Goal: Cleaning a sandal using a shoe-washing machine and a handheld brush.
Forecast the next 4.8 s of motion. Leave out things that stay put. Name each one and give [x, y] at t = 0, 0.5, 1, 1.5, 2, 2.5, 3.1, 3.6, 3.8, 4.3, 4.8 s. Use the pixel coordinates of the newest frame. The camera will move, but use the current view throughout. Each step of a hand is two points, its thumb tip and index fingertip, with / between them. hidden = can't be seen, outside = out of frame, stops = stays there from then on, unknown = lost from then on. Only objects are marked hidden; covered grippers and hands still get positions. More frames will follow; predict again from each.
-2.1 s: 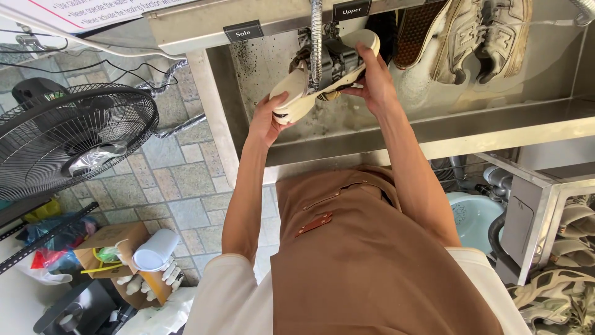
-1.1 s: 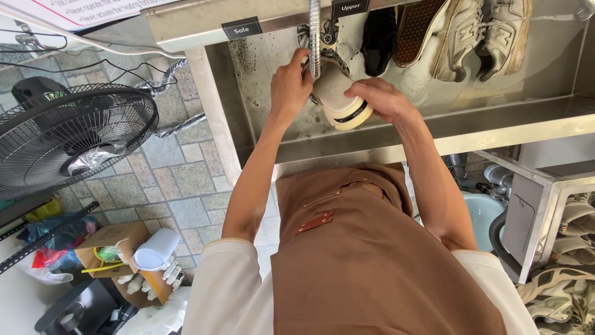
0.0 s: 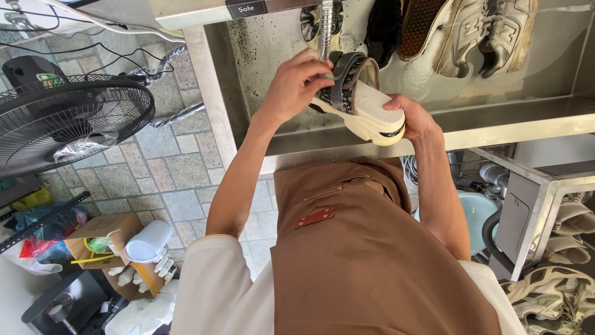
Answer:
cream sandal with gray straps: [355, 97] [352, 115] [347, 121] [349, 120] [345, 113] [341, 109] [346, 110] [345, 110] [338, 111] [333, 104] [339, 99]
left hand: [331, 82]/[333, 71] [335, 99]/[316, 81] [310, 65]/[311, 61] [321, 68]/[308, 69] [324, 111]/[320, 86] [326, 99]/[324, 100] [312, 109]/[323, 87] [320, 107]/[321, 106] [324, 104]/[328, 110] [348, 123]/[334, 125] [340, 111]/[327, 121]
right hand: [389, 104]/[370, 104] [392, 127]/[383, 110] [390, 131]/[382, 114] [390, 130]/[382, 115] [381, 131]/[372, 111] [377, 132]/[366, 105] [387, 131]/[373, 105] [386, 129]/[371, 102] [372, 132]/[364, 104] [359, 123]/[351, 100] [362, 116]/[367, 79]

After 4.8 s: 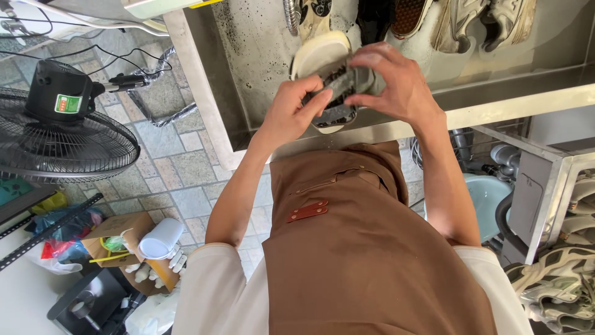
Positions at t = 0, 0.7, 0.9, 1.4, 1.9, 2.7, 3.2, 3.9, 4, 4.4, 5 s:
cream sandal with gray straps: [327, 84] [296, 71] [289, 74] [325, 79] [323, 80] [322, 80] [326, 71] [314, 65] [312, 69] [323, 71] [343, 62]
left hand: [328, 95]/[316, 106] [293, 65]/[274, 81] [293, 69]/[273, 82] [295, 64]/[278, 59] [335, 113]/[308, 101] [302, 44]/[271, 20] [299, 45]/[292, 54] [293, 49]/[293, 56] [289, 46]/[287, 54] [307, 50]/[294, 51] [307, 47]/[310, 36]
right hand: [353, 100]/[355, 60] [331, 88]/[323, 64] [319, 98]/[314, 76] [327, 99]/[333, 81] [350, 103]/[354, 80] [336, 79]/[327, 80] [346, 78]/[344, 69] [335, 58]/[352, 10] [339, 58]/[353, 10] [343, 56]/[341, 24] [344, 76]/[372, 72]

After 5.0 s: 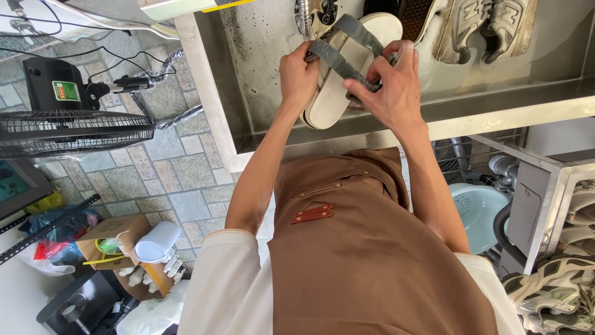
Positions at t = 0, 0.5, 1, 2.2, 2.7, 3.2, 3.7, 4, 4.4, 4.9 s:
cream sandal with gray straps: [348, 69] [333, 93] [329, 102] [331, 94] [319, 83] [313, 81] [312, 90] [308, 67] [288, 63] [276, 76]
left hand: [313, 54]/[316, 44] [322, 61]/[326, 62] [315, 88]/[307, 98] [323, 96]/[313, 98] [277, 65]/[271, 51] [290, 46]/[296, 60] [302, 64]/[305, 61] [291, 46]/[296, 42] [270, 69]/[267, 61] [257, 87]/[251, 84]
right hand: [349, 83]/[376, 79] [341, 63]/[356, 59] [349, 90]/[357, 90] [343, 78]/[344, 72] [325, 46]/[325, 43] [323, 67]/[332, 43] [324, 42]/[336, 49] [324, 55]/[340, 21] outside unknown

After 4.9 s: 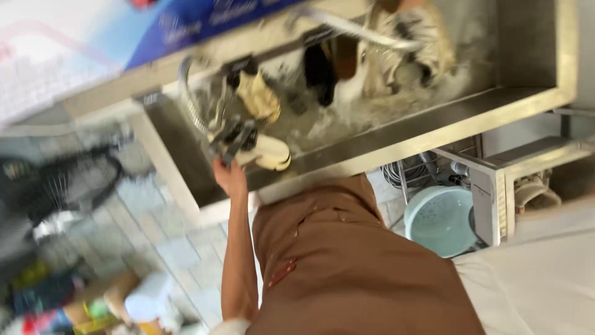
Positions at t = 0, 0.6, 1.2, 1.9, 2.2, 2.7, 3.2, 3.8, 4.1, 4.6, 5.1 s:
cream sandal with gray straps: [249, 147] [252, 175] [269, 162] [264, 169] [256, 173] [261, 168] [262, 169] [253, 171] [256, 167] [255, 170] [248, 169]
yellow and red scrub brush: hidden [459, 136] [374, 157] [278, 182] [286, 182] [286, 175] [280, 184] [325, 137] [291, 141] [255, 193] [264, 188]
left hand: [233, 160]/[227, 158] [249, 188]/[241, 189] [264, 199]/[260, 200] [282, 197]/[273, 198] [279, 200]/[269, 200] [269, 200]/[268, 197] [269, 202]/[268, 197] [272, 202]/[270, 196] [267, 202]/[265, 198] [267, 205]/[268, 201] [266, 202]/[264, 197]

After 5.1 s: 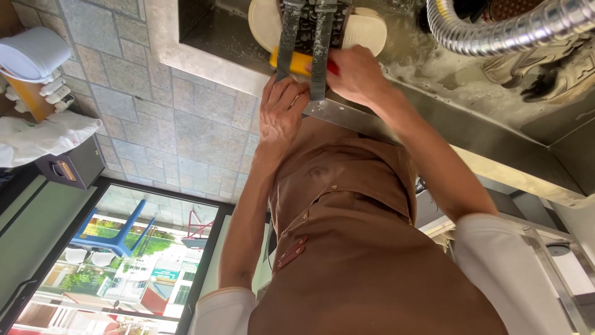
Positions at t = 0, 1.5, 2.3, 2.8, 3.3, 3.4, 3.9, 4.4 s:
cream sandal with gray straps: [316, 28] [317, 33] [294, 48] [300, 46] [278, 33] [281, 26] [280, 16] [341, 12]
yellow and red scrub brush: [301, 63] [331, 69] [403, 35] [405, 38] [284, 54] [274, 53] [269, 51] [384, 48]
left hand: [305, 97]/[308, 91] [301, 94]/[302, 90] [278, 112]/[281, 107] [274, 107]/[273, 106] [280, 97]/[282, 95] [279, 92]/[278, 92] [275, 91]/[278, 83] [321, 39]/[313, 39]
right hand: [318, 72]/[336, 75] [340, 77]/[355, 77] [407, 47]/[423, 43] [404, 58]/[418, 42] [301, 66]/[295, 51] [294, 65]/[286, 50] [303, 65]/[286, 52] [355, 73]/[355, 77]

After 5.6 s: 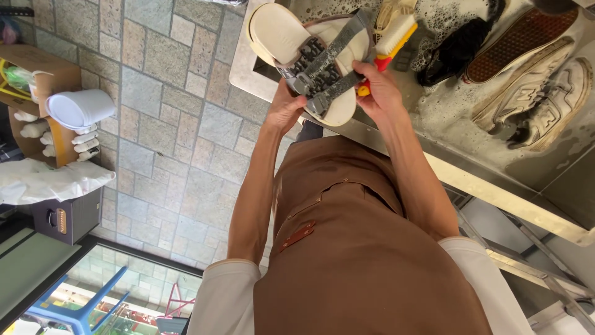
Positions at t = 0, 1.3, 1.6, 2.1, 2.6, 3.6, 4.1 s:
cream sandal with gray straps: [309, 65] [264, 66] [251, 79] [239, 74] [249, 55] [258, 55] [238, 33]
yellow and red scrub brush: [389, 50] [298, 58] [293, 77] [276, 65] [270, 39] [287, 66] [284, 55]
left hand: [299, 97]/[302, 68] [283, 82]/[261, 75] [265, 93]/[241, 89] [252, 93]/[224, 86] [251, 64]/[225, 60] [257, 73]/[232, 52] [248, 57]/[222, 40]
right hand: [357, 64]/[359, 58] [304, 73]/[312, 66] [307, 90]/[307, 66] [290, 80]/[287, 53] [277, 49]/[276, 20] [294, 87]/[302, 67] [284, 77]/[302, 54]

